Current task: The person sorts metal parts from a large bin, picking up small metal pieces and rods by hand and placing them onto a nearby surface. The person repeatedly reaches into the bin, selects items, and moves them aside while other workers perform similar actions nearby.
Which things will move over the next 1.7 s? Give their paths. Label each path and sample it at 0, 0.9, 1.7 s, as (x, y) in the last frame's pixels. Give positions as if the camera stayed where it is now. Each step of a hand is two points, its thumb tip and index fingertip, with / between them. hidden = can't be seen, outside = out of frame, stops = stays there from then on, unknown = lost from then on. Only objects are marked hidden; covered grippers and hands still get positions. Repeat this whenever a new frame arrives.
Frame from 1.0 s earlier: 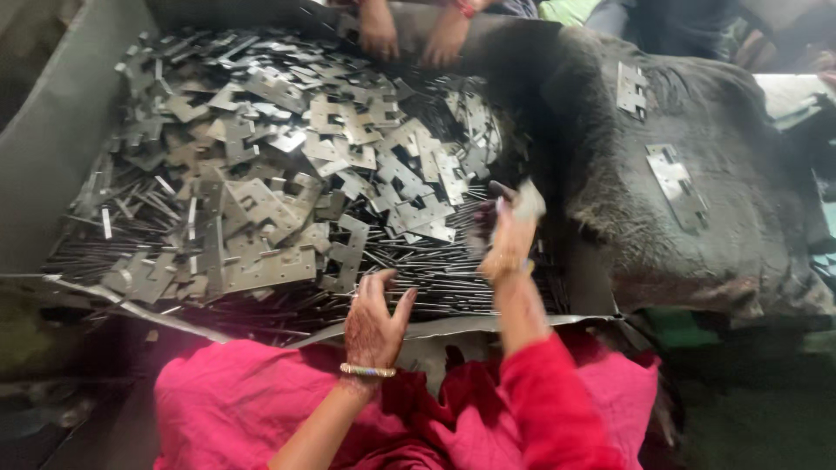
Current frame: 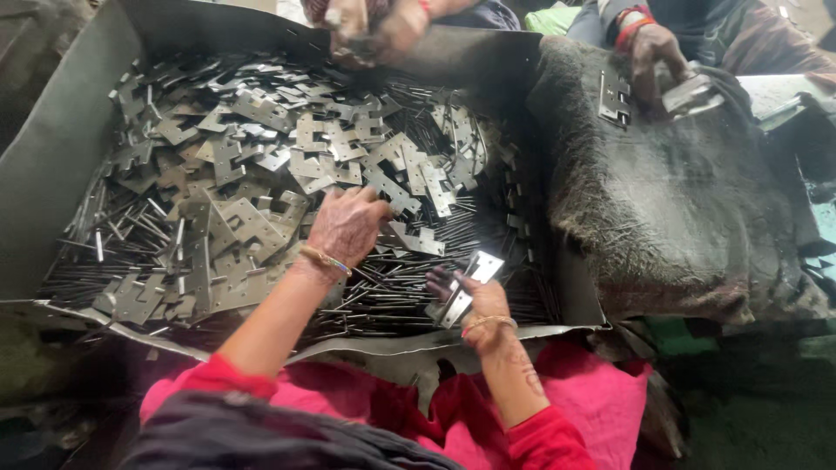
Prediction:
flat steel hinge leaf: (470, 287) (431, 266) (463, 313)
flat steel hinge leaf: hidden (405, 307) (445, 323)
left hand: (376, 216)/(384, 220) (407, 306)/(394, 293) (419, 298)/(413, 270)
right hand: (462, 269)/(457, 264) (417, 281)/(408, 268) (477, 313)/(472, 299)

